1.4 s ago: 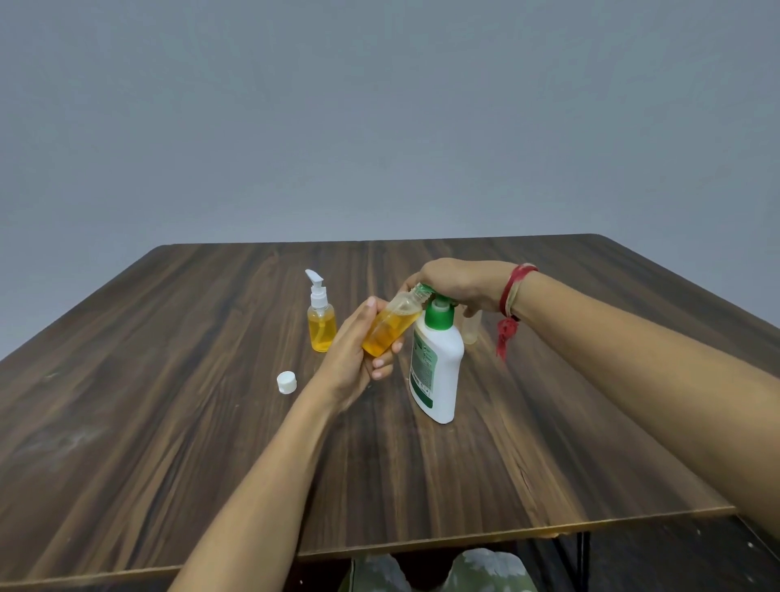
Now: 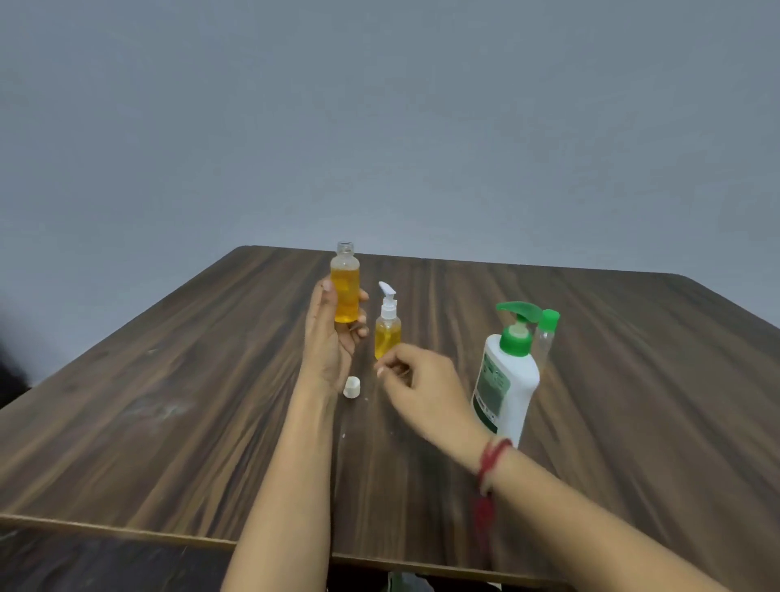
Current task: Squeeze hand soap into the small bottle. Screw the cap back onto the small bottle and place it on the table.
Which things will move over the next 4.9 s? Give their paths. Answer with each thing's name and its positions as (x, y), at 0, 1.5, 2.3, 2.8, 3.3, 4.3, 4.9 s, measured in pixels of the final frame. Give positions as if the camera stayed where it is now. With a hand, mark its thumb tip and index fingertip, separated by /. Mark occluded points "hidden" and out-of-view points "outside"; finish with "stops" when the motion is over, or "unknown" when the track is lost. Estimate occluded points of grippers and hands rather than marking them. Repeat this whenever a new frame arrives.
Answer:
small clear bottle with label: (345, 286) (412, 326) (412, 325) (415, 326) (417, 327) (419, 332) (435, 292)
white bottle cap: (352, 387) (434, 285) (432, 281) (439, 284) (442, 287) hidden hidden
left hand: (332, 278)/(352, 281) (402, 304)/(427, 315) (402, 303)/(425, 312) (405, 305)/(430, 314) (406, 304)/(430, 314) (409, 306)/(433, 325) (383, 298)/(428, 310)
right hand: (382, 369)/(374, 370) (431, 291)/(421, 270) (414, 284)/(425, 272) (430, 298)/(421, 273) (414, 252)/(472, 271) (405, 280)/(437, 285) (404, 241)/(457, 247)

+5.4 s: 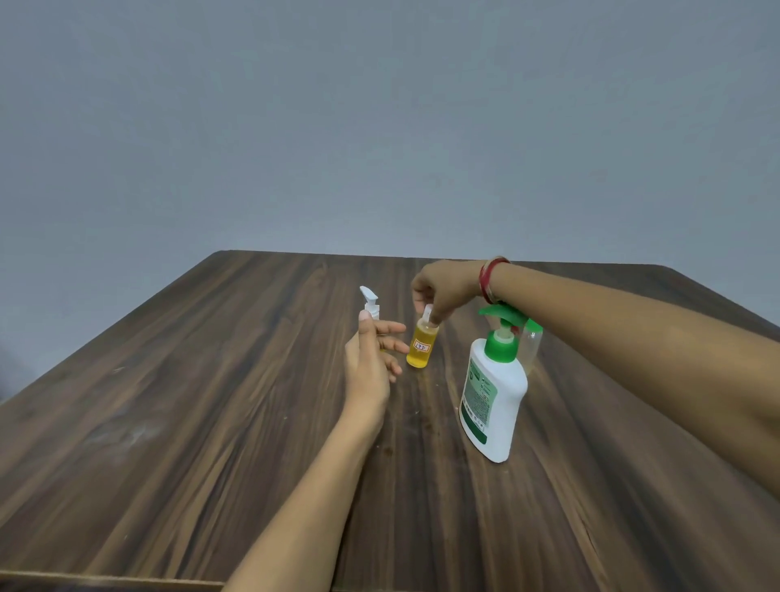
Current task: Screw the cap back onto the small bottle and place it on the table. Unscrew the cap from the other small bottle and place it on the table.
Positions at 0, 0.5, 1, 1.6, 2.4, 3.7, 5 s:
taller frosted small bottle: (529, 352) (529, 352) (536, 353) (430, 261) (397, 405) (389, 426) (400, 381)
green bottle cap: (534, 326) (534, 326) (545, 318) (462, 219) (418, 380) (402, 373) (415, 419)
left hand: (360, 313)/(403, 332) (368, 313)/(410, 335) (380, 317)/(416, 339) (411, 309)/(368, 277) (435, 398)/(413, 420) (423, 426)/(407, 427) (403, 377)/(404, 389)
right hand: (430, 321)/(422, 313) (430, 316)/(419, 305) (528, 332)/(520, 312) (446, 228)/(441, 209) (382, 323)/(446, 343) (370, 389)/(407, 375) (499, 261)/(491, 257)

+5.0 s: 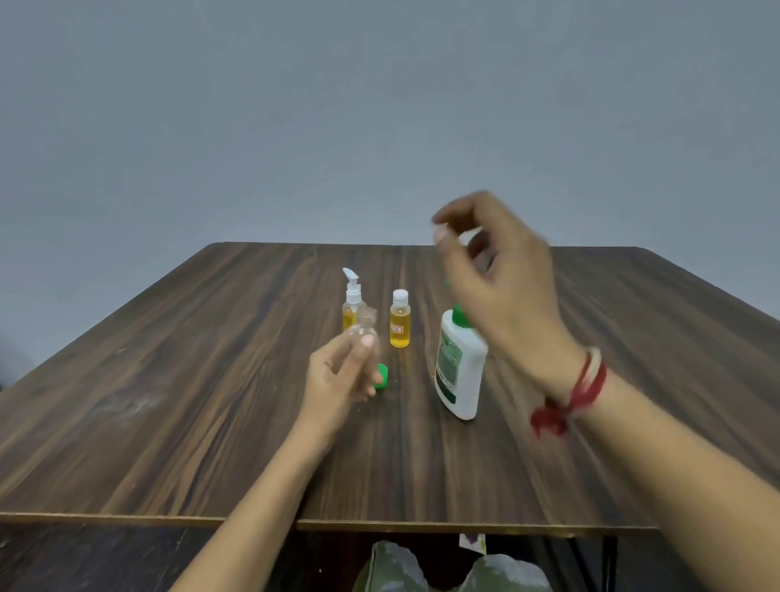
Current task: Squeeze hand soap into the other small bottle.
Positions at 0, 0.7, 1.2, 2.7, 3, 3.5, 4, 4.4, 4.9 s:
taller frosted small bottle: (363, 336) (427, 314) (421, 313) (412, 314) (413, 316) stops
left hand: (371, 338)/(376, 353) (430, 298)/(431, 317) (409, 300)/(430, 312) (403, 302)/(418, 318) (405, 303)/(418, 319) (408, 304)/(420, 317) (410, 302)/(425, 314) (404, 303)/(424, 312) (402, 304)/(422, 313)
right hand: (442, 230)/(434, 227) (435, 265)/(434, 284) (437, 289)/(421, 300) (445, 284)/(420, 296) (444, 288)/(420, 299) (443, 286)/(420, 301) (440, 294)/(422, 310) stops

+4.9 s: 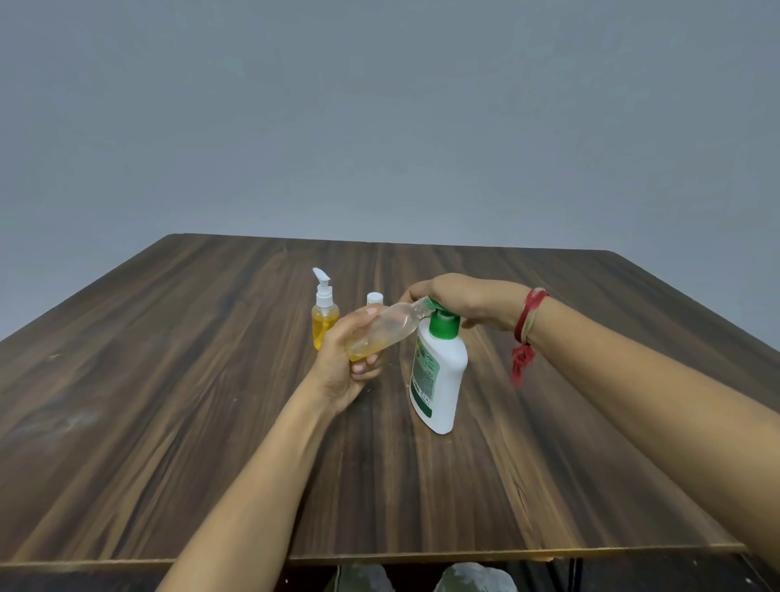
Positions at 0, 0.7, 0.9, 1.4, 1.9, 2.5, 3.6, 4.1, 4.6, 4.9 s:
right hand: (423, 301)/(398, 317) (418, 309)/(400, 327) (418, 309)/(401, 324) (420, 306)/(399, 324) (421, 305)/(396, 319) (420, 301)/(397, 317) (415, 299)/(395, 310) (417, 300)/(384, 288) (421, 301)/(394, 303) (415, 301)/(393, 309)

